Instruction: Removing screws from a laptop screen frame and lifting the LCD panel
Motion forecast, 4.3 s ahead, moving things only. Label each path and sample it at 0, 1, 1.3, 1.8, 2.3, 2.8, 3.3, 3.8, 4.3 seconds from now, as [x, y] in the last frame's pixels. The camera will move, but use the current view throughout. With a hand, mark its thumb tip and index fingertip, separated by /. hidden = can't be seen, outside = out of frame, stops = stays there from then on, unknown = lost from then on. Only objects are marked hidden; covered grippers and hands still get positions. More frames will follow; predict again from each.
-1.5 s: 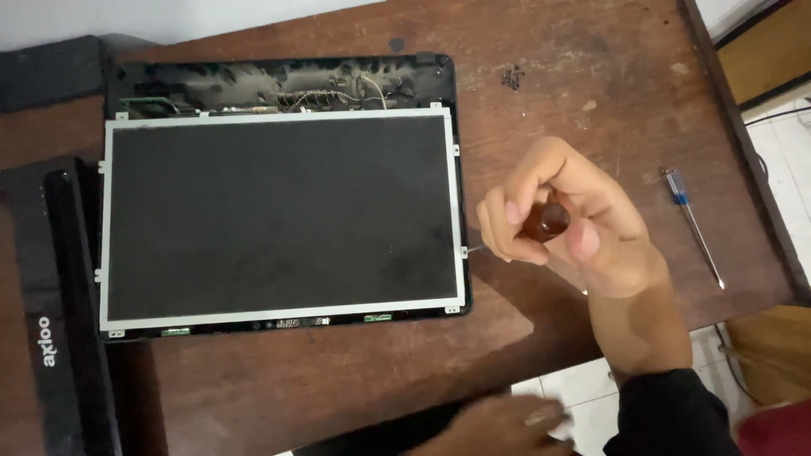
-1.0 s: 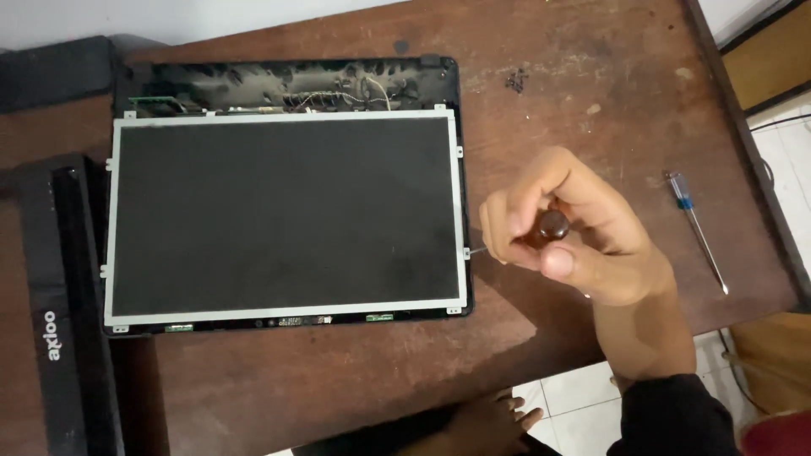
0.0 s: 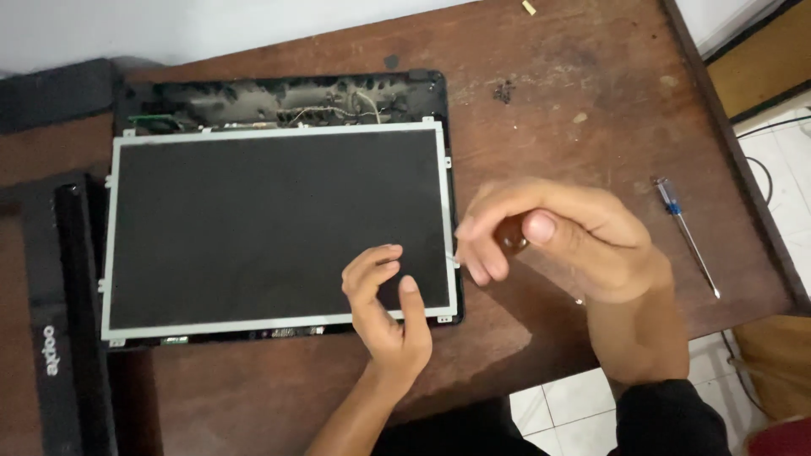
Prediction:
orange-handled screwdriver: [509, 242] [492, 238] [517, 222] [513, 240] [499, 250] [501, 238] [496, 233] [509, 228] [504, 242]
left hand: [408, 277]/[403, 268] [465, 268]/[450, 253] stops
right hand: [532, 225]/[473, 238] [506, 242]/[479, 240] [546, 201]/[508, 217] [541, 237]/[484, 259] [519, 251]/[509, 254] [499, 253]/[508, 233] [527, 215]/[485, 217] [541, 213]/[479, 221] [521, 241]/[479, 255]

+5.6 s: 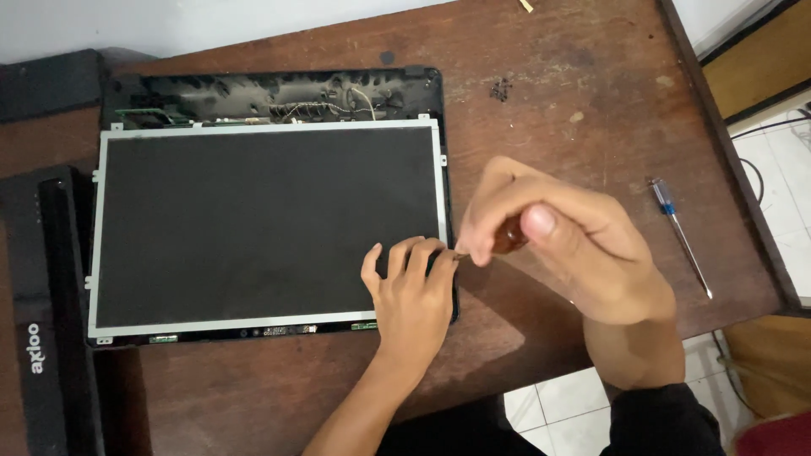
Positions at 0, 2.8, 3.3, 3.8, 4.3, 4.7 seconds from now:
orange-handled screwdriver: [504, 238] [610, 121] [619, 174] [513, 142] [499, 166] [493, 185]
laptop lid with LCD panel: [270, 208] [281, 195] [306, 208] [287, 218] [276, 219] [276, 219]
left hand: [442, 252]/[449, 267] [454, 286]/[456, 258] [420, 336]/[442, 322] [436, 375]/[393, 325] [434, 369]/[393, 318] [438, 372]/[394, 315]
right hand: [527, 219]/[471, 239] [759, 73]/[739, 41] [715, 119]/[700, 104] [545, 94]/[528, 107] [527, 132]/[501, 148] [530, 168]/[507, 158]

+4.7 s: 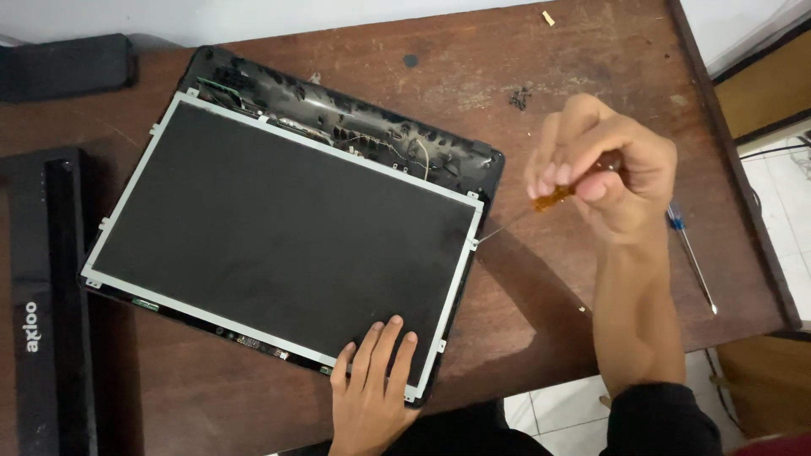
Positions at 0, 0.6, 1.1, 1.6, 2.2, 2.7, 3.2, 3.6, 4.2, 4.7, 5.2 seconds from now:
orange-handled screwdriver: [545, 203] [562, 204] [552, 227] [552, 227] [554, 233] [553, 229] [557, 228] [553, 231] [551, 219] [559, 219] [557, 214]
left hand: [456, 397]/[411, 333] [448, 387]/[410, 334] [440, 381]/[406, 332] [447, 385]/[407, 329] [447, 390]/[406, 328] [446, 400]/[406, 328] [435, 379]/[404, 328] [442, 383]/[405, 327] [431, 372]/[407, 328] stops
right hand: [592, 187]/[561, 175] [598, 206]/[568, 182] [574, 223]/[541, 246] [588, 238]/[555, 221] [601, 237]/[570, 237] [608, 221]/[603, 246] [606, 221]/[579, 250] [642, 241]/[555, 233] [594, 200]/[550, 218] [592, 197]/[553, 224] [592, 201]/[545, 224]

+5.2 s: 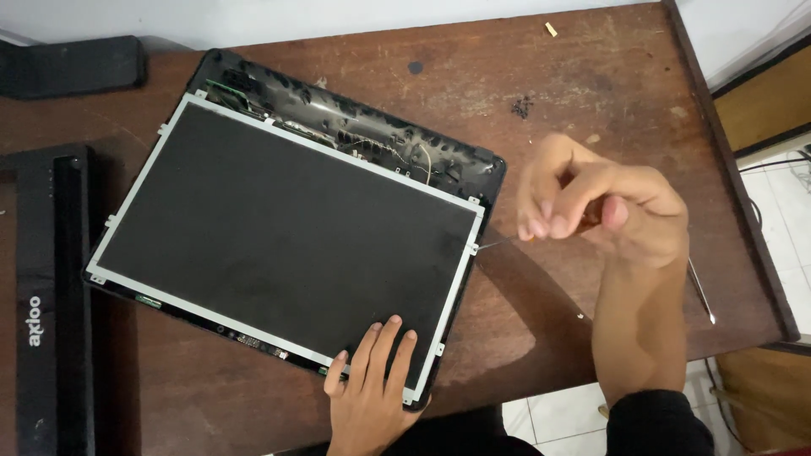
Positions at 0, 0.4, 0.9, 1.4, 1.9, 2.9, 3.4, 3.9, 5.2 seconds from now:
orange-handled screwdriver: [570, 220] [570, 215] [572, 211] [566, 216] [558, 223] [585, 202] [569, 212] [568, 218] [565, 223]
left hand: [436, 380]/[410, 332] [440, 380]/[411, 331] [440, 379]/[411, 331] [435, 374]/[412, 333] [434, 377]/[410, 334] [432, 374]/[410, 334] [434, 377]/[410, 334] [443, 384]/[411, 334] [457, 280]/[458, 263]
right hand: [605, 208]/[557, 230] [625, 193]/[582, 201] [615, 175]/[577, 201] [603, 198]/[551, 217] [607, 202]/[573, 214] [677, 162]/[599, 185] [602, 172]/[551, 199] [614, 193]/[552, 224] [602, 211]/[538, 226]

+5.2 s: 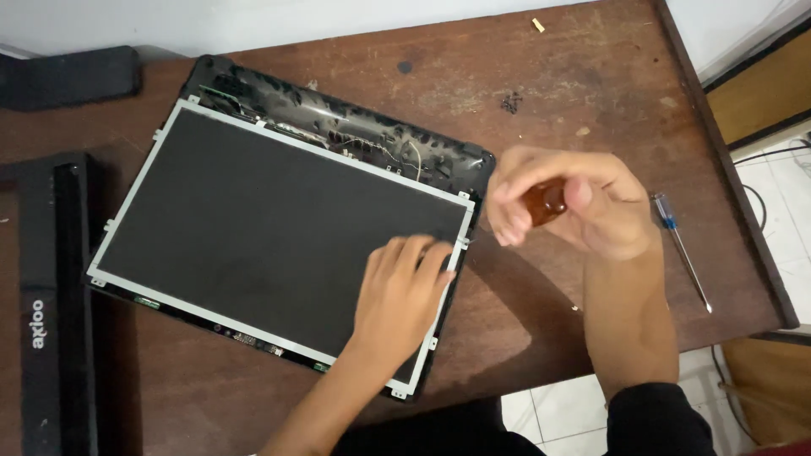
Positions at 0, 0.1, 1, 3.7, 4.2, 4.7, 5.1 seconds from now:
orange-handled screwdriver: [535, 208] [542, 206] [553, 212] hidden [790, 198] [639, 272] [604, 261]
laptop lid with LCD panel: [297, 224] [297, 224] [297, 224] [297, 224] [297, 224] [319, 242] [312, 215]
left hand: [447, 274]/[446, 257] [452, 256]/[457, 239] [466, 262]/[461, 240] [499, 95]/[511, 94] [378, 180]/[377, 164] [125, 301]/[81, 287] [136, 253]/[96, 232]
right hand: [569, 194]/[510, 212] [565, 181]/[514, 200] [578, 225]/[559, 207] unknown

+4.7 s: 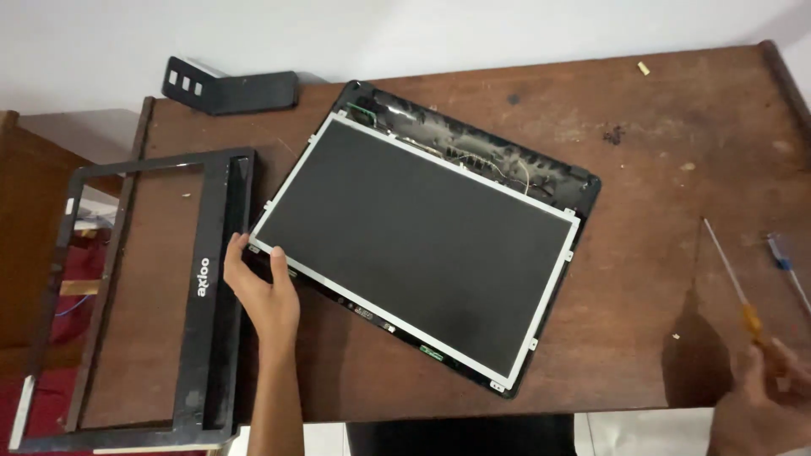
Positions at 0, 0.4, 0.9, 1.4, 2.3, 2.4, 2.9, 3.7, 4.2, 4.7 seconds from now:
orange-handled screwdriver: [748, 310] [708, 291] [673, 267] stops
laptop lid with LCD panel: [424, 232] [423, 208] [418, 174] [419, 192] [409, 188] stops
left hand: [273, 252]/[241, 236] [284, 216]/[256, 195] [277, 159]/[259, 133] [294, 238]/[266, 214] [292, 256]/[265, 240] [291, 256]/[263, 238] [281, 255]/[258, 223] [311, 266]/[318, 242] [360, 272]/[363, 247] [369, 273]/[373, 255]
right hand: [752, 346]/[772, 346] [700, 331]/[739, 330] [529, 272]/[558, 239] [558, 258]/[573, 234] [523, 258]/[561, 242] [527, 253]/[559, 245] [483, 299]/[500, 231] [499, 304]/[482, 257] [445, 289]/[420, 253] [435, 281]/[403, 260]

